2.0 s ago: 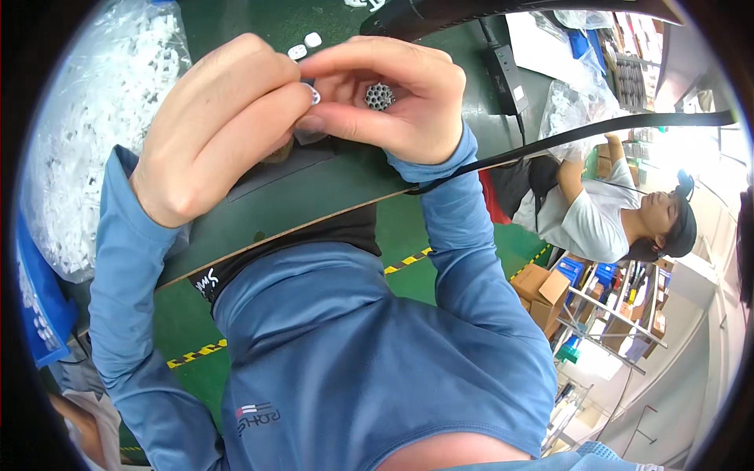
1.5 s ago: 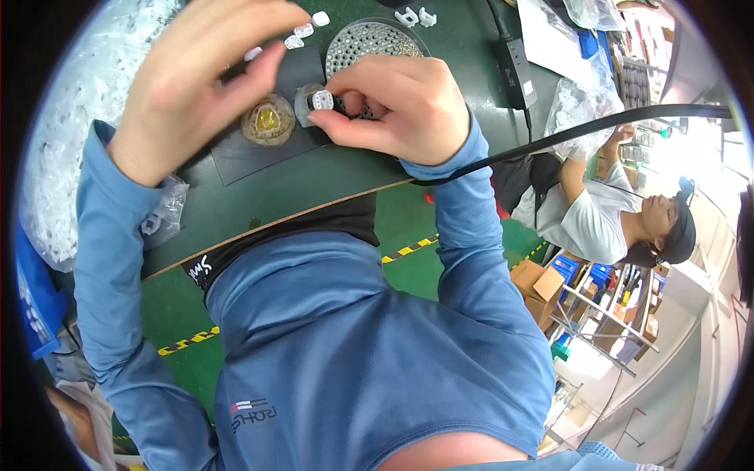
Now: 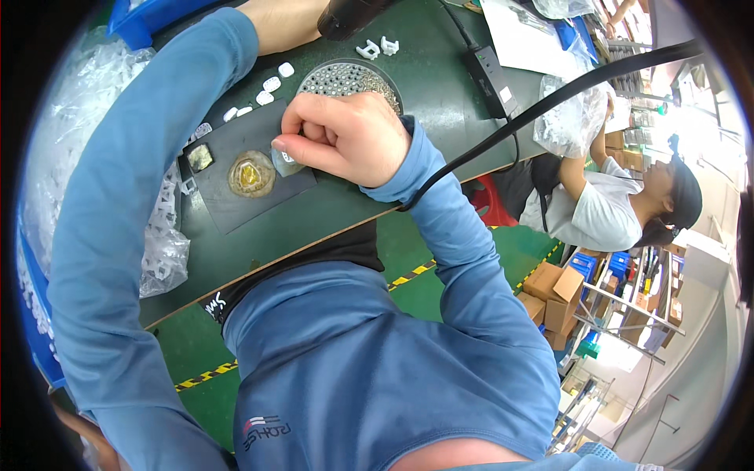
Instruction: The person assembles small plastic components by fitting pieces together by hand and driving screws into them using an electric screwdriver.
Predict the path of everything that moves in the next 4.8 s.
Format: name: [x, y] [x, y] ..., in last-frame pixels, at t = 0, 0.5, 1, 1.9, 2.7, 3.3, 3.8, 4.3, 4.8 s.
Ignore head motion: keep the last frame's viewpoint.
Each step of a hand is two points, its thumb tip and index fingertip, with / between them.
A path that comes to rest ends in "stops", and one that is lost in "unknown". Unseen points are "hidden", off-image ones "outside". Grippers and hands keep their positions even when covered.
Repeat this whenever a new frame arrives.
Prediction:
black electric screwdriver: [359, 9] [359, 9] hidden hidden [469, 40] [510, 67] [499, 69] [526, 57] [542, 71]
white H-shaped plastic bracket: hidden [276, 95] [318, 141] [293, 148] [293, 148] [299, 146] [300, 146] [301, 145] [296, 139]
left hand: [346, 16]/[361, 4] [261, 93]/[268, 93] [249, 82]/[257, 76] [249, 110]/[256, 106] [267, 129]/[264, 113] [286, 162]/[289, 131] [296, 159]/[291, 134] [298, 163]/[293, 131] [310, 148]/[306, 119]
right hand: [282, 145]/[297, 137] [280, 129]/[292, 81] [315, 164]/[307, 127] unknown

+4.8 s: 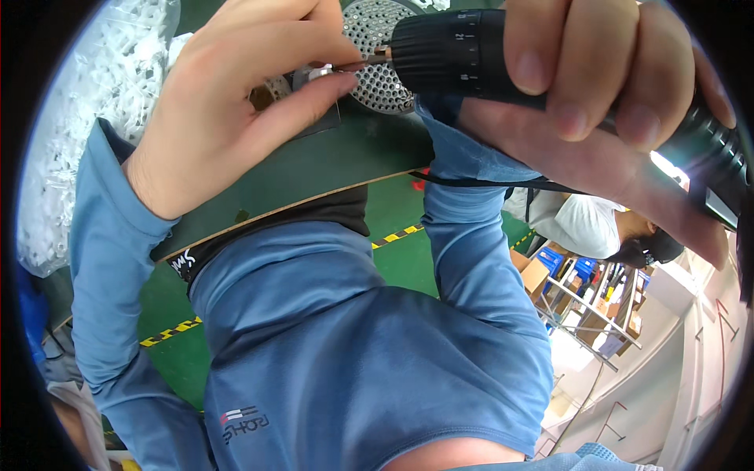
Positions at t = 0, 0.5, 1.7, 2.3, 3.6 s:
black electric screwdriver: [589, 77] [590, 87] [557, 64] [559, 66] [528, 31]
left hand: [334, 88]/[344, 50] [318, 82]/[308, 57] [306, 91]/[312, 59] [319, 92]/[320, 53] [312, 94]/[317, 60]

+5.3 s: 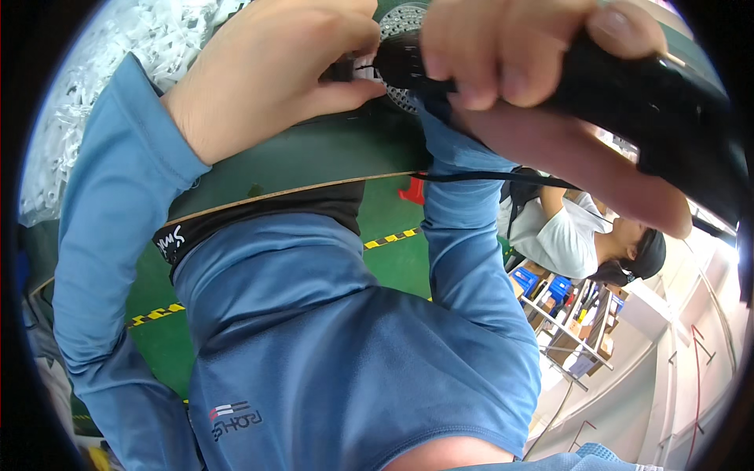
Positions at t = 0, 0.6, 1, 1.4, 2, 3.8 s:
black electric screwdriver: [571, 85] [610, 110] [601, 111] [591, 105] [579, 102] [605, 75]
left hand: [355, 88]/[358, 54] [369, 82]/[392, 41] [365, 72]/[391, 50] [361, 90]/[387, 36] [365, 85]/[366, 57] unknown

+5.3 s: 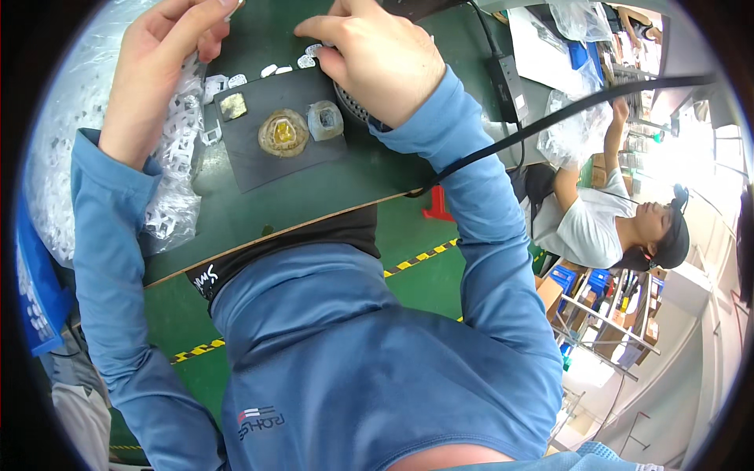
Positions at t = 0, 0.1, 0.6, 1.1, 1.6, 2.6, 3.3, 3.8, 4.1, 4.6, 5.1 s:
black electric screwdriver: [430, 4] [430, 4] [430, 4] [430, 4] [430, 4] hidden hidden hidden hidden [509, 40] [420, 51]
small white plastic cap: [313, 49] [313, 49] [303, 32] [332, 115] [322, 121] hidden [323, 119] hidden hidden hidden hidden
white H-shaped plastic bracket: hidden hidden hidden hidden hidden [336, 97] [343, 115] [323, 118] stops
left hand: [213, 8]/[224, 10] [212, 8]/[225, 9] [214, 10]/[226, 10] outside [225, 24]/[241, 13] [307, 98]/[320, 91] [283, 97]/[293, 93] [266, 72]/[272, 68] [304, 134]/[322, 82] [311, 137]/[317, 98] [311, 136]/[315, 98]
right hand: [322, 50]/[317, 34] [320, 52]/[324, 27] [313, 40]/[307, 22] [333, 112]/[335, 100] [322, 110]/[326, 99] [316, 123]/[330, 63] [326, 141]/[327, 97] [324, 150]/[322, 106] outside [647, 93]/outside [618, 26]/outside

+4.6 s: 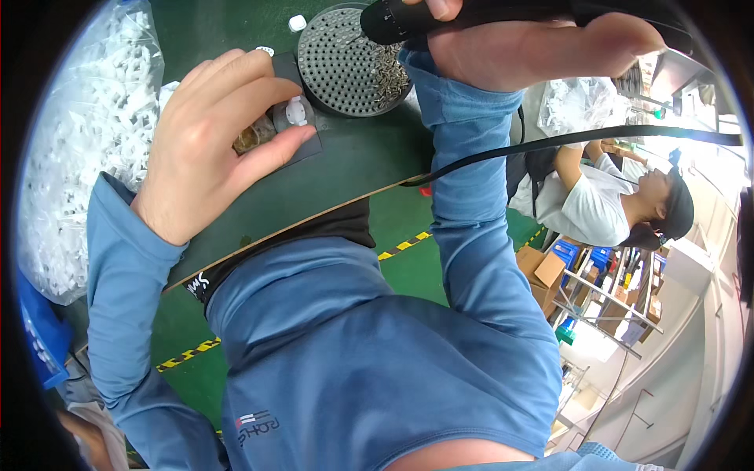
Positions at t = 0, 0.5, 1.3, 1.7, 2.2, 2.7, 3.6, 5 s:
black electric screwdriver: [507, 9] [402, 25] [517, 58] [523, 53] [535, 65] [527, 48] [541, 45] [564, 70]
white H-shaped plastic bracket: [297, 112] [295, 109] [299, 112] [303, 111] [309, 107] stops
left hand: [285, 132]/[286, 89] [284, 131]/[284, 89] [280, 135]/[285, 91] [287, 133]/[291, 91] [291, 125]/[301, 82] [292, 128]/[299, 88] [298, 131]/[301, 92] [293, 128]/[298, 86]

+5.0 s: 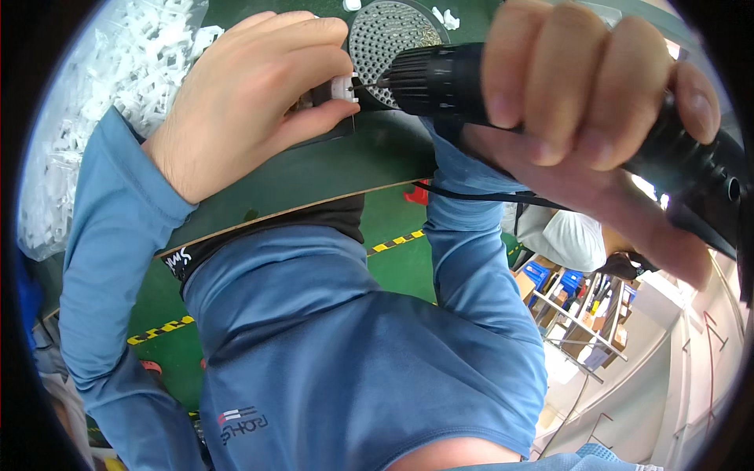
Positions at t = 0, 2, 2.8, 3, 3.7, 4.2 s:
black electric screwdriver: [595, 108] [596, 31] [586, 38] [576, 32] outside outside
white H-shaped plastic bracket: [344, 89] outside hidden hidden hidden hidden
left hand: [317, 108]/[335, 65] [346, 25]/outside unknown

